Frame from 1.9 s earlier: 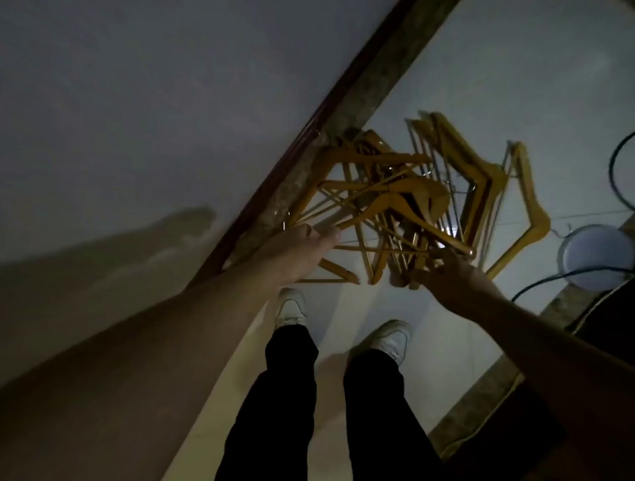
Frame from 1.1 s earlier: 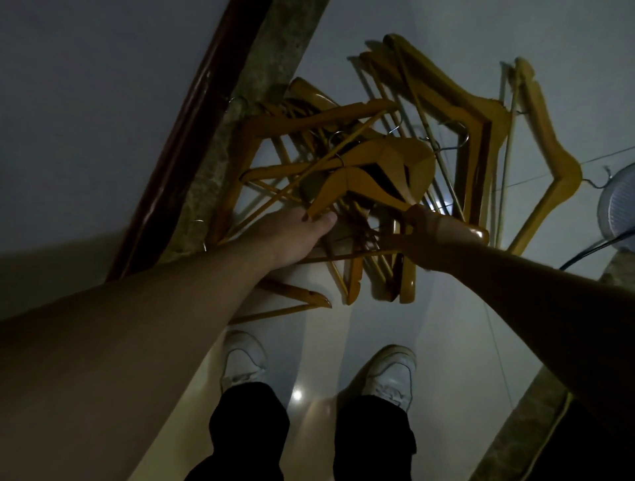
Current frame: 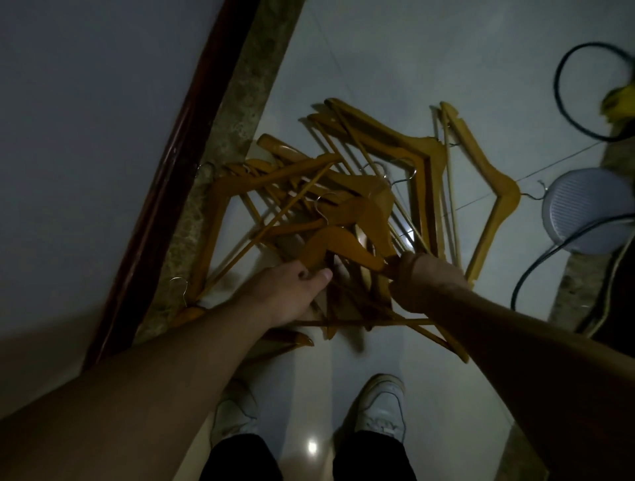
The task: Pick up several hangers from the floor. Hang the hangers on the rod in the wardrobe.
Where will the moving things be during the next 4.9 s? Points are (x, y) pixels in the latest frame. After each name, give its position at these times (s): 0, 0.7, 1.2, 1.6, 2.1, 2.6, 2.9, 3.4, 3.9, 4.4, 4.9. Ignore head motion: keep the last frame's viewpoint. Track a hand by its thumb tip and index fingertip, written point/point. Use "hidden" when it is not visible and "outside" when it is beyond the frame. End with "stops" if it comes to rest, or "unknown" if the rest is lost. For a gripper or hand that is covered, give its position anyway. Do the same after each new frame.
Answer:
wooden hanger with metal hook: (332, 241) (488, 169) hidden hidden hidden hidden hidden hidden hidden hidden hidden
wooden hanger with metal hook: (362, 211) (621, 55) hidden hidden hidden hidden hidden hidden hidden hidden hidden
left hand: (329, 266)/(313, 271) (456, 248)/(376, 244) unknown
right hand: (393, 281)/(401, 278) (597, 274)/outside unknown

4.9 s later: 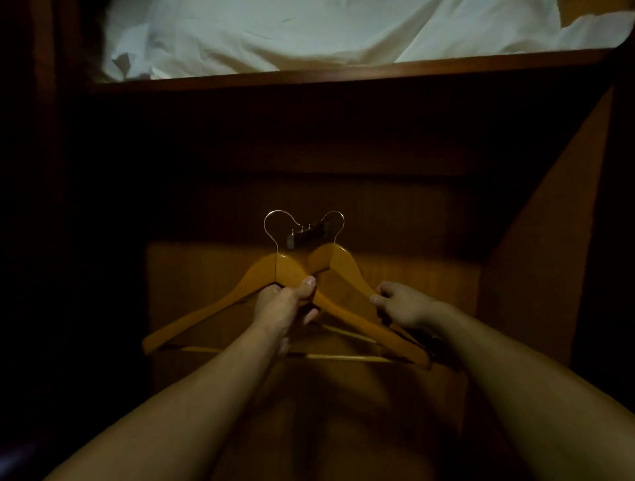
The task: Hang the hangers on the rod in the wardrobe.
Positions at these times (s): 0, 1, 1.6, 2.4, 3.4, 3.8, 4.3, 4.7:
wooden hanger with metal hook: (277, 270) (288, 265) (278, 269) (290, 288) (300, 316) (325, 316) (317, 315) (341, 278)
wooden hanger with metal hook: (333, 258) (320, 262) (321, 264) (240, 291) stops
left hand: (314, 281)/(312, 289) (319, 279)/(313, 287) (310, 281)/(305, 289) (272, 277)/(268, 290) (296, 251)/(310, 278) (323, 257)/(332, 285) (320, 273)/(336, 281) (302, 299)/(305, 307)
right hand: (371, 295)/(371, 304) (345, 288)/(347, 294) (350, 282)/(353, 283) (335, 283)/(344, 329) (309, 262)/(289, 298) (320, 336)/(323, 329) (315, 316)/(326, 334) (350, 277)/(351, 294)

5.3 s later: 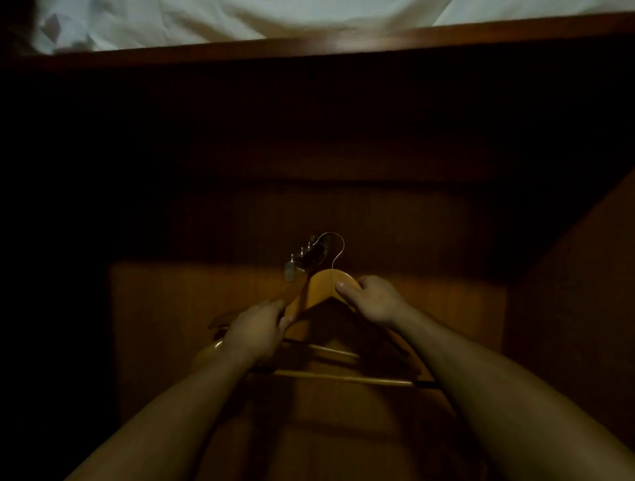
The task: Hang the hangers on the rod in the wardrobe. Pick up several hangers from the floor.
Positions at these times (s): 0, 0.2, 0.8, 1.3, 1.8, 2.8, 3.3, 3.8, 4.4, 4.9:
wooden hanger with metal hook: (328, 285) (325, 278) (317, 287) (317, 286) (311, 288) hidden hidden hidden hidden hidden
left hand: (294, 312)/(289, 316) (290, 302)/(287, 299) (284, 307)/(284, 298) (279, 305)/(270, 308) (266, 309)/(252, 313) unknown
right hand: (337, 279)/(346, 298) (334, 273)/(342, 291) (320, 285)/(333, 301) (325, 287)/(352, 304) (307, 305)/(339, 321) unknown

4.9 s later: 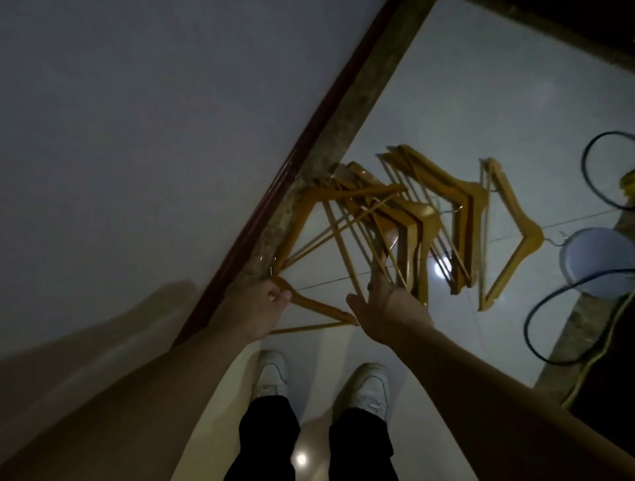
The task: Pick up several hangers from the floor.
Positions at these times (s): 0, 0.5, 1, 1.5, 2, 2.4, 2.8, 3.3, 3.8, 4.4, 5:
orange-brown wooden hanger: (313, 194) (313, 194) (306, 198) (298, 209) (308, 205) (315, 198) (310, 189) (331, 163) outside hidden hidden
wooden hanger with metal hook: (285, 292) (285, 292) (285, 292) (285, 292) (289, 273) (304, 277) (318, 256) (352, 210) outside hidden hidden
right hand: (346, 291)/(368, 282) (306, 246)/(327, 241) (294, 231)/(300, 231) (280, 249)/(274, 241) (278, 246)/(281, 233) (301, 243)/(300, 245) (310, 223)/(309, 232) (343, 156)/(341, 171) outside unknown

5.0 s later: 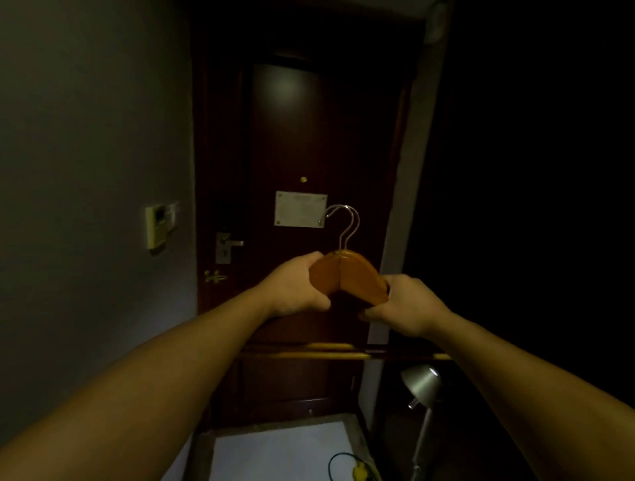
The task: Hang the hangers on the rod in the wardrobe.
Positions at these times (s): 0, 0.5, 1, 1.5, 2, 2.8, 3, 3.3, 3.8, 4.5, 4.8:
orange-brown wooden hanger: (336, 272) outside hidden outside outside outside outside outside outside outside outside
wooden hanger with metal hook: (355, 266) outside hidden hidden hidden outside outside outside outside hidden hidden
left hand: (328, 308)/(330, 279) outside outside outside outside outside outside outside outside outside outside
right hand: (357, 316)/(371, 305) outside unknown

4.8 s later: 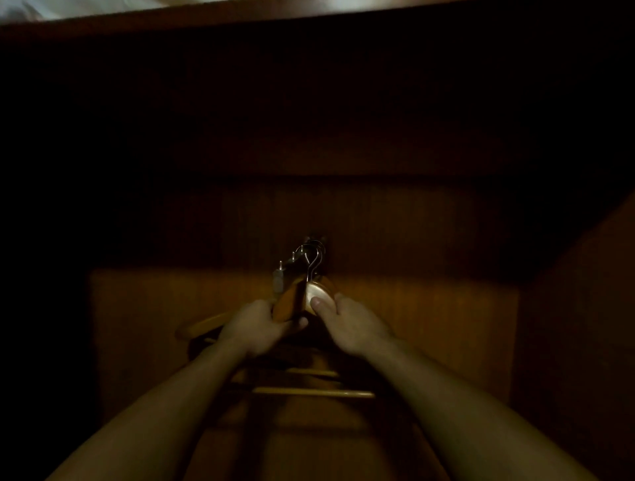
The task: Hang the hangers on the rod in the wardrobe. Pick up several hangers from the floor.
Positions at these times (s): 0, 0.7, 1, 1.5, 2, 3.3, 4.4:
orange-brown wooden hanger: (307, 298) (308, 301) (298, 310) (291, 316) hidden hidden hidden
left hand: (307, 318)/(289, 319) (275, 321)/(259, 311) (249, 338)/(227, 325) outside unknown
right hand: (314, 296)/(325, 304) (331, 313)/(362, 335) (297, 336)/(334, 357) (42, 450)/(119, 418) unknown

